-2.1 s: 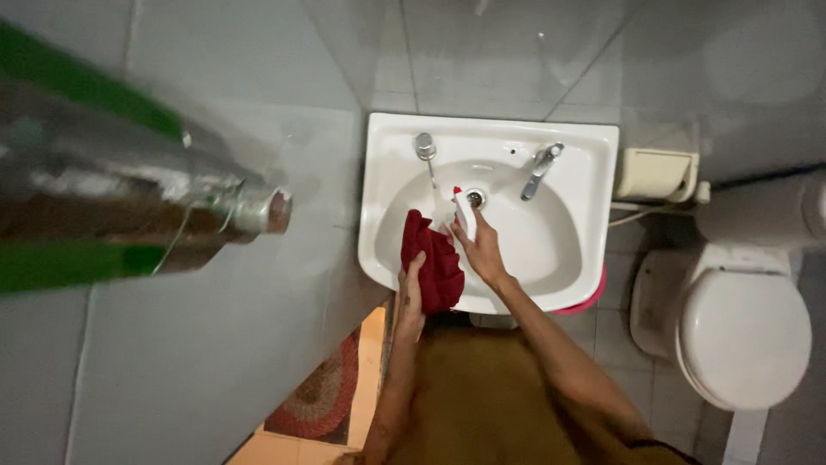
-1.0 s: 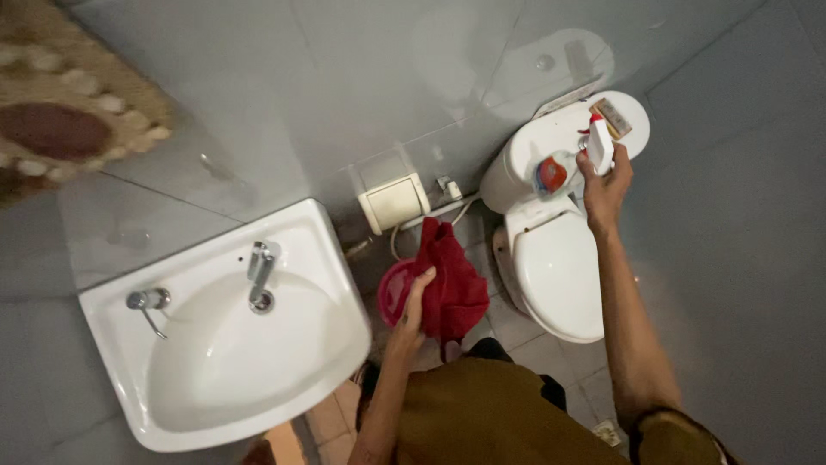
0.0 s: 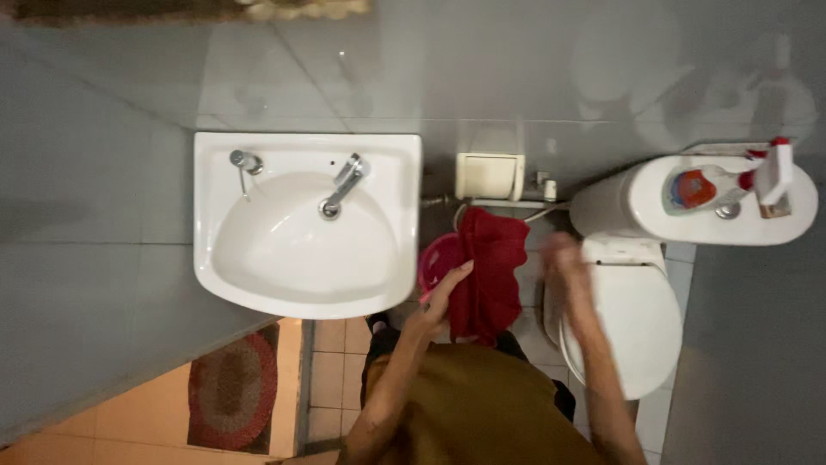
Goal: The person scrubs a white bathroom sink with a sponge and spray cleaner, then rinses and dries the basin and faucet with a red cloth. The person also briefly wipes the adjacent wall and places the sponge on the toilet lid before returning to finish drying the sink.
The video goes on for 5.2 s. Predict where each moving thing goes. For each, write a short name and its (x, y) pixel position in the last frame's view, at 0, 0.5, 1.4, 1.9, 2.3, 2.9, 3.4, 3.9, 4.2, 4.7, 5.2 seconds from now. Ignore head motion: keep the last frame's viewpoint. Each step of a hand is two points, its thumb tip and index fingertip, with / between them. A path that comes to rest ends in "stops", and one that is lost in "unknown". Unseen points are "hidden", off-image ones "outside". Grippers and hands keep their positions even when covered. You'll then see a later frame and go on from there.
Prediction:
red cloth: (490, 274) (342, 244) (331, 254) (328, 281) (325, 257) (352, 262) (393, 252) (390, 222) (382, 233) (396, 203) (382, 217)
left hand: (463, 264)/(472, 263) (334, 246)/(324, 221) (287, 249)/(294, 241) (300, 254)/(299, 236) (261, 290)/(281, 257) (323, 252)/(316, 241) (338, 293)/(335, 283) (377, 230)/(386, 231) (365, 259)/(369, 246) (330, 271)/(337, 263) (332, 270)/(336, 262)
right hand: (568, 254)/(561, 242) (351, 244)/(367, 231) (348, 263)/(373, 235) (358, 251)/(354, 225) (377, 227)/(378, 233) (381, 243)/(371, 225) (419, 231)/(455, 216) (382, 204)/(400, 167) (383, 216)/(390, 184) (388, 189)/(399, 177) (376, 208)/(383, 181)

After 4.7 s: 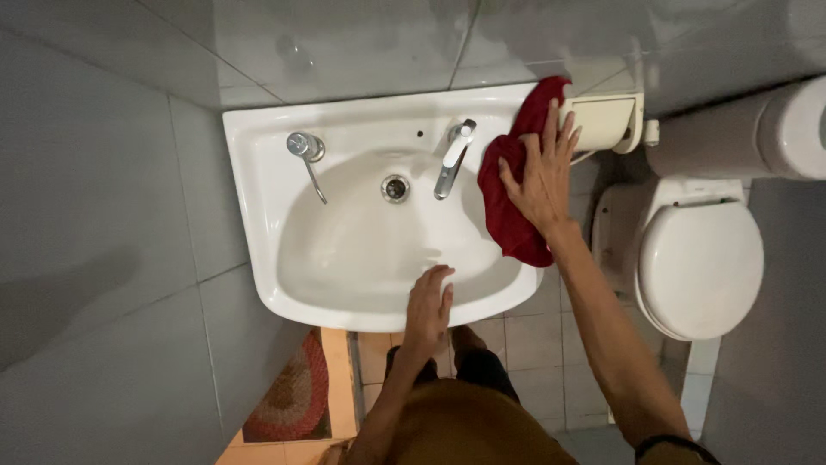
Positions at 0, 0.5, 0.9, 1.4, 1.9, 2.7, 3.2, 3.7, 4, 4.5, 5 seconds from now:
red cloth: (520, 178) (511, 201) (507, 196) (513, 165) (513, 205) (516, 181) (507, 202) (506, 173) (523, 170) (458, 154) (452, 163)
left hand: (448, 280)/(448, 266) (447, 276)/(445, 263) (448, 273)/(443, 260) (450, 276)/(444, 263) (450, 276)/(446, 263) (454, 277)/(450, 262) (449, 267)/(446, 253) (451, 269)/(449, 254) (420, 241)/(426, 227) (412, 184)/(429, 163) (408, 186)/(421, 177)
right hand: (505, 159)/(524, 141) (496, 188)/(508, 151) (499, 185)/(506, 157) (483, 153)/(494, 116) (504, 181)/(502, 155) (512, 139)/(536, 95) (504, 178)/(511, 149) (488, 146)/(489, 125) (550, 170)/(550, 155) (455, 112)/(452, 105) (440, 161)/(476, 130)

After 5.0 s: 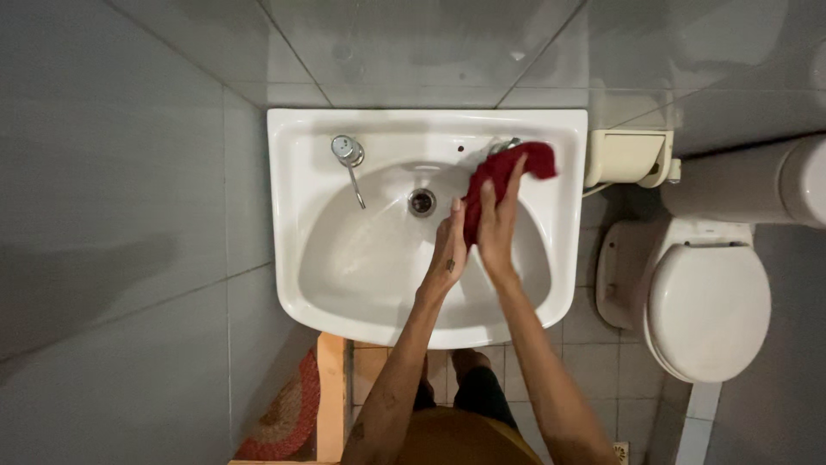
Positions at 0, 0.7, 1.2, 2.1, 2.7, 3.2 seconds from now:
red cloth: (497, 185) (486, 200) (469, 219) (450, 220) (470, 224) (464, 234)
chrome faucet lever: (506, 146) (506, 146) (506, 146) (504, 154) (512, 164) (512, 164)
left hand: (454, 202)/(460, 197) (453, 206)/(475, 210) (442, 225)/(456, 211) (505, 163)/(496, 175) (459, 207)/(440, 194) (458, 208)/(451, 201)
right hand: (489, 181)/(522, 156) (474, 210)/(497, 184) (468, 228)/(468, 204) (470, 214)/(468, 204) (484, 201)/(470, 205) (479, 219)/(474, 204)

